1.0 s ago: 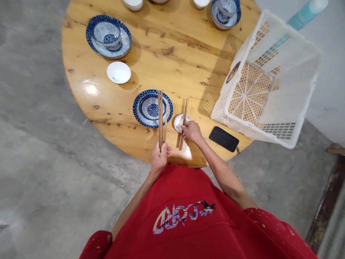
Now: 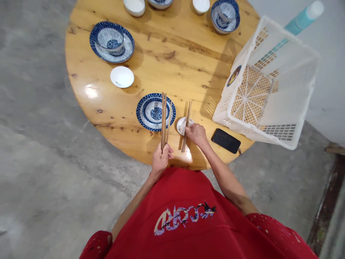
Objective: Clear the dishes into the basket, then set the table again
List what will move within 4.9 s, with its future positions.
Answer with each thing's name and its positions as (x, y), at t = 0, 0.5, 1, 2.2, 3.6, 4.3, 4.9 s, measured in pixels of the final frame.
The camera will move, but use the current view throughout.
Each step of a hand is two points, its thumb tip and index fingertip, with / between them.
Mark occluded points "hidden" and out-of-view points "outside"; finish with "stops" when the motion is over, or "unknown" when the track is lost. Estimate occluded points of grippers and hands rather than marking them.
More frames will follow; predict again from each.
pair of wooden chopsticks: hidden hidden hidden (171, 167) (113, 85) (118, 77) (125, 83)
bunch of wooden chopsticks: (164, 123) (177, 120) (179, 127) (102, 181) (14, 71) (39, 38) (26, 4)
left hand: (169, 144)/(169, 149) (175, 143)/(176, 148) (172, 148)/(174, 153) (117, 204)/(123, 199) (8, 97)/(20, 107) (23, 60)/(30, 71) (5, 27)/(14, 38)
right hand: (187, 128)/(188, 133) (178, 124)/(179, 133) (176, 132)/(180, 139) (164, 176)/(163, 173) (102, 83)/(102, 88) (111, 78)/(109, 77) (116, 78)/(122, 84)

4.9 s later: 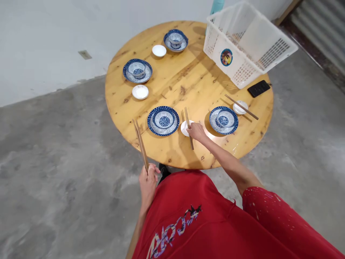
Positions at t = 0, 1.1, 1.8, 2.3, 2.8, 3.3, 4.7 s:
bunch of wooden chopsticks: (141, 146) (138, 145) (138, 140) (145, 140) (159, 139) (139, 143) (81, 139)
left hand: (152, 166)/(155, 168) (148, 165)/(151, 167) (147, 161)/(149, 163) (151, 160)/(153, 163) (157, 163)/(160, 167) (136, 165)/(141, 171) (84, 157)/(93, 159)
right hand: (188, 129)/(190, 130) (189, 130)/(189, 131) (189, 129)/(189, 130) (183, 135)/(183, 139) (151, 148)/(156, 153) (133, 152)/(139, 153) (126, 122)/(129, 125)

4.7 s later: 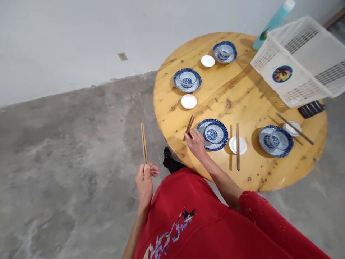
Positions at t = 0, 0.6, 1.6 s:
pair of wooden chopsticks: (189, 127) (179, 108) (183, 100)
bunch of wooden chopsticks: (144, 145) (142, 113) (136, 75)
left hand: (148, 164)/(152, 167) (138, 128)/(142, 133) (124, 84)/(126, 89)
right hand: (186, 133)/(187, 136) (176, 107)/(178, 112) (182, 99)/(183, 98)

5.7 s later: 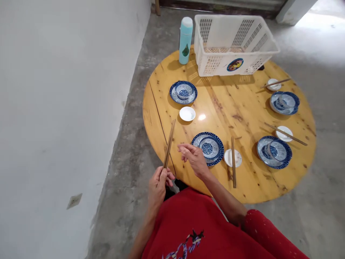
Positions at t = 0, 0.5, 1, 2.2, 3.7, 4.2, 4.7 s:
bunch of wooden chopsticks: (169, 145) (172, 132) (172, 132) (177, 124) (185, 112) stops
left hand: (167, 169)/(171, 172) (160, 152)/(163, 156) (129, 144)/(135, 145) (161, 137)/(160, 145) (143, 105)/(146, 109) (139, 99)/(142, 103) (139, 100)/(142, 104)
right hand: (180, 147)/(177, 148) (165, 137)/(164, 145) (171, 134)/(170, 141) (173, 124)/(172, 128) (186, 113)/(185, 113) stops

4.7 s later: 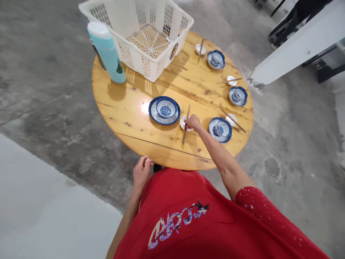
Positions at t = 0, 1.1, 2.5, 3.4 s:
left hand: (149, 159)/(151, 158) (155, 157)/(156, 157) (155, 158)/(157, 159) (158, 157)/(159, 158)
right hand: (186, 123)/(185, 124) (189, 122)/(188, 126) (189, 123)/(187, 126) (198, 131)/(196, 134)

